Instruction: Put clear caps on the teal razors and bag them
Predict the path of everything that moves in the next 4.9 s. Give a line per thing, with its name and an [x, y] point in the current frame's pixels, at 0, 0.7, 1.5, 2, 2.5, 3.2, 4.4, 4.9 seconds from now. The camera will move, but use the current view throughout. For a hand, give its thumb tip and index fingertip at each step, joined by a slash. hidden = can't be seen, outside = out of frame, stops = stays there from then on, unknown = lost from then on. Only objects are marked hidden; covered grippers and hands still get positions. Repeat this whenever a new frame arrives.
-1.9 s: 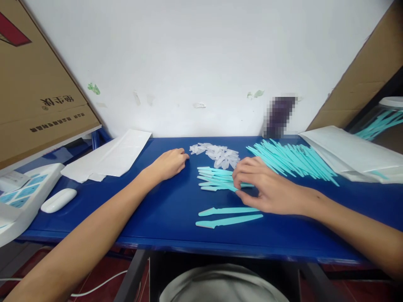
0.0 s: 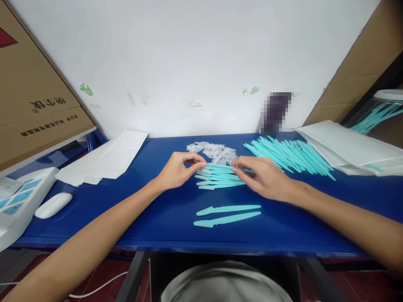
teal razor: [229, 208] [226, 209] [226, 195] [228, 192] [227, 190] [236, 178] [227, 165] [223, 170]
clear razor cap: hidden hidden hidden [184, 163] [183, 163] [186, 164] [207, 163] hidden
left hand: [207, 163]/[205, 166] [191, 154]/[191, 160] [186, 154]/[193, 148] [183, 159]/[191, 155] [178, 160]/[191, 160] [185, 165]/[189, 166] [204, 165]/[210, 162] [206, 177]/[209, 174]
right hand: [236, 169]/[233, 171] [234, 208]/[232, 203] [237, 198]/[238, 199] [239, 196]/[243, 198] [239, 192]/[239, 196] [237, 182]/[236, 184] [236, 167]/[235, 170] [234, 177]/[233, 180]

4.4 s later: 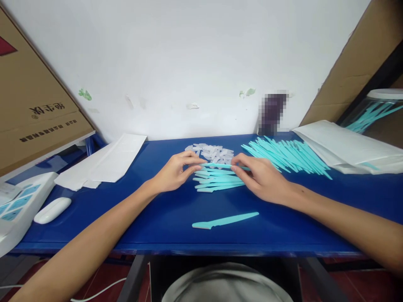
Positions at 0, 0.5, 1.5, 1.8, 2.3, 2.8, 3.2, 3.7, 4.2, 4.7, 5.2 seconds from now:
teal razor: [226, 221] [226, 221] [225, 166] [224, 169] [224, 167] hidden hidden hidden hidden hidden hidden
bunch of capped teal razors: [219, 180] [219, 180] [219, 180] [219, 180] [219, 180] [217, 179] [219, 181] [223, 188] [223, 188] [223, 177] [263, 170]
left hand: [202, 167]/[208, 164] [205, 178]/[207, 176] [202, 167]/[199, 166] [202, 165]/[200, 164] [203, 166]/[202, 166] [209, 191]/[212, 165] [212, 196]/[215, 171] [220, 197]/[227, 188] [221, 193]/[231, 185] [219, 177]/[227, 155] [303, 125]/[300, 152]
right hand: [233, 168]/[233, 171] [232, 178]/[232, 181] [234, 171]/[233, 173] [236, 172]/[235, 175] [236, 171]/[236, 175] [229, 180]/[229, 180] [232, 190]/[229, 177] [235, 194]/[235, 190] [231, 192]/[231, 191] [227, 186]/[232, 189] [224, 173]/[234, 182]

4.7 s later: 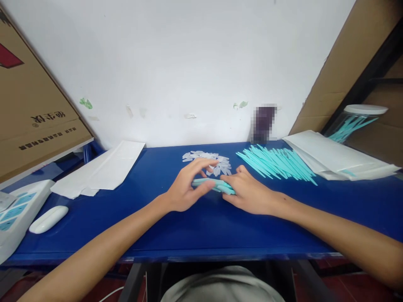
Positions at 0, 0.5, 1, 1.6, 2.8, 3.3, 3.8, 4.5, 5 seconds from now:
bunch of capped teal razors: [218, 185] [244, 181] [241, 170] [237, 171] [217, 163] hidden hidden hidden hidden
white packaging bag: [117, 164] [117, 164] [117, 164] [113, 168] [158, 180] [202, 164] [305, 138] [328, 147] [329, 149]
left hand: [215, 184]/[222, 165] [283, 142]/[283, 163] [264, 137]/[271, 146] [146, 158]/[131, 145] [164, 169]/[167, 156] [190, 161]/[195, 147] [261, 143]/[296, 139] [316, 262]/[319, 258] [227, 185]/[227, 191]
right hand: [222, 192]/[227, 195] [219, 181]/[229, 190] [218, 182]/[231, 180] [219, 181]/[230, 188] [223, 162]/[209, 158] [194, 122]/[182, 126] [286, 80]/[300, 90] [336, 151]/[331, 137] [349, 172]/[332, 153]

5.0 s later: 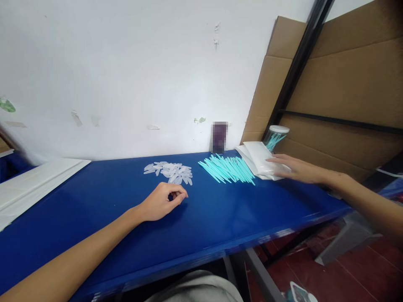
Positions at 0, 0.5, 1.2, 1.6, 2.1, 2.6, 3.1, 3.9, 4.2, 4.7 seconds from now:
bunch of uncapped teal razors: hidden hidden hidden hidden hidden [217, 168] [217, 165] [177, 206] [178, 207] [179, 209]
left hand: [186, 195]/[187, 201] [187, 199]/[188, 204] [187, 200]/[188, 207] [186, 201]/[188, 207] [128, 168]/[128, 169] [121, 172]/[123, 173] [144, 181]/[148, 183] [148, 183]/[154, 181] [159, 188]/[149, 200] [167, 210]/[175, 192]
right hand: [274, 174]/[265, 160] [276, 173]/[267, 162] [270, 170]/[263, 162] [265, 170]/[257, 166] [255, 149]/[256, 156] [211, 171]/[223, 169] [213, 172]/[221, 174] [183, 212]/[184, 206] [181, 212]/[178, 195] [185, 215]/[186, 207]

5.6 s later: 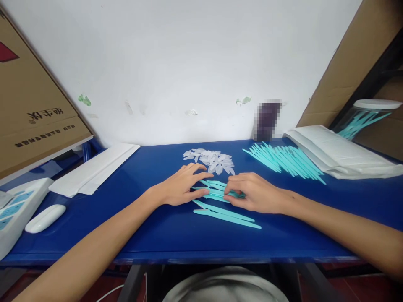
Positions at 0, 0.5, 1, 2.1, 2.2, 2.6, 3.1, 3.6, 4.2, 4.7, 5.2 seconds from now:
teal razor: hidden hidden hidden hidden hidden hidden [258, 157] [251, 154] [237, 174] [265, 155] hidden
left hand: [208, 192]/[214, 178] [209, 195]/[215, 180] [209, 192]/[214, 177] [204, 181]/[203, 186] [204, 182]/[204, 186] [207, 184]/[210, 183] [209, 190]/[217, 184] [208, 187]/[215, 181] [206, 180]/[214, 166] [207, 183]/[213, 176] [205, 183]/[213, 177]
right hand: [226, 198]/[228, 199] [225, 204]/[225, 205] [227, 198]/[225, 201] [226, 202]/[218, 195] [225, 205]/[214, 195] [238, 172]/[239, 171] [261, 158]/[266, 163] [253, 160]/[257, 162] [238, 175]/[245, 179] [251, 158]/[256, 163] [232, 188]/[233, 186]

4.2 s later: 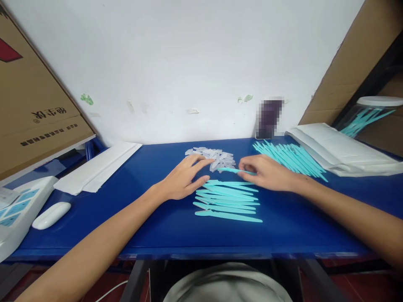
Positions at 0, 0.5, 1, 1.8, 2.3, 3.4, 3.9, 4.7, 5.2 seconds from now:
teal razor: [239, 172] [267, 153] hidden hidden hidden hidden hidden hidden hidden
teal razor: [232, 183] [232, 183] [232, 183] [236, 174] [234, 175] [228, 174] [227, 173] [228, 178] [228, 178]
teal razor: hidden hidden hidden [229, 183] [229, 183] [229, 183] [229, 183] [236, 179] [230, 172]
clear razor cap: hidden hidden hidden hidden hidden hidden hidden [198, 174] [199, 164]
left hand: [209, 178]/[216, 164] [210, 181]/[215, 174] [208, 181]/[215, 175] [195, 171]/[208, 172] [205, 174]/[205, 174] [213, 175]/[211, 176] [206, 169]/[207, 169] [196, 174]/[194, 178] [199, 166]/[196, 167]
right hand: [240, 173]/[247, 176] [253, 156]/[258, 161] [234, 185]/[235, 184] [242, 175]/[245, 180] [239, 175]/[239, 179] [229, 173]/[230, 176] [230, 173]/[230, 175] [239, 181]/[241, 184] [239, 172]/[238, 176]

